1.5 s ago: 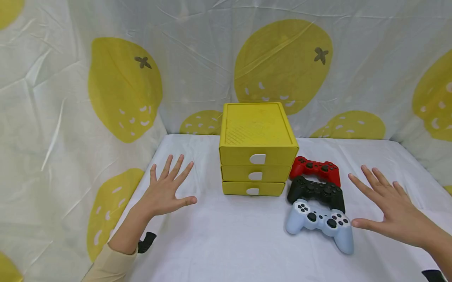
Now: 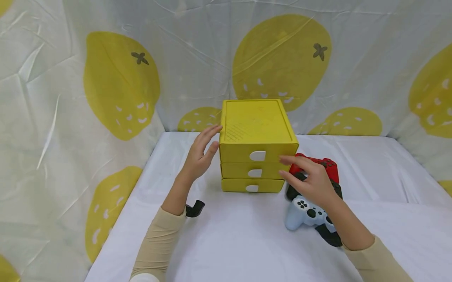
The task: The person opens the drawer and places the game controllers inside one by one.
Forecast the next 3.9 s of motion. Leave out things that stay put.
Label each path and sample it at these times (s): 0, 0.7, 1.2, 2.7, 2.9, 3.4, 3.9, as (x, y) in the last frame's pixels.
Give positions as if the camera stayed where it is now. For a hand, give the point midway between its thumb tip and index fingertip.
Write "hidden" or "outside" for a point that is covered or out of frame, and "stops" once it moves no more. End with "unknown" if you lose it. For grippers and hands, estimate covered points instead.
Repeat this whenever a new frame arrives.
yellow drawer with white tab: (258, 153) (258, 153) (258, 152) (260, 169) (261, 171) (262, 175) (262, 176)
right hand: (286, 167) (271, 158) (269, 156) (274, 179) (274, 182) (275, 189) (277, 191)

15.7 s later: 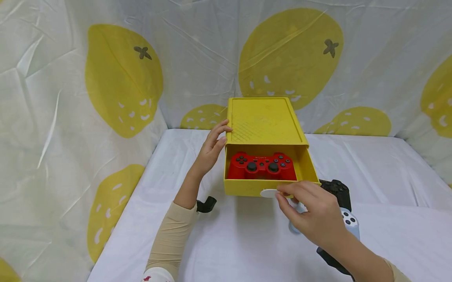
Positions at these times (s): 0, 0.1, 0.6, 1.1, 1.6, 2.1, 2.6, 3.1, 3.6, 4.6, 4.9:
yellow drawer with white tab: (271, 183) (271, 182) (272, 183) (272, 182) (269, 174) (269, 169) (267, 164) (267, 158) (266, 156) stops
right hand: (284, 196) (283, 197) (281, 197) (279, 195) (277, 185) (276, 177) (275, 170) (275, 164) (275, 161) (275, 171) (274, 175)

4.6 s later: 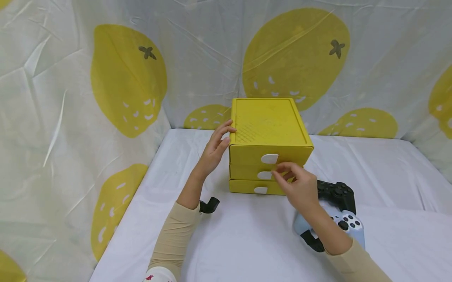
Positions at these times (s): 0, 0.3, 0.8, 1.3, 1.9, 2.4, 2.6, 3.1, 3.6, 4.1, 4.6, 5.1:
yellow drawer with white tab: (265, 172) (265, 172) (265, 172) (266, 173) (266, 178) (268, 181) (269, 184) (269, 189) (269, 191) stops
right hand: (280, 172) (278, 176) (275, 177) (275, 178) (276, 185) (278, 194) (279, 197) (280, 206) (280, 212) (281, 214) (299, 211) (337, 196)

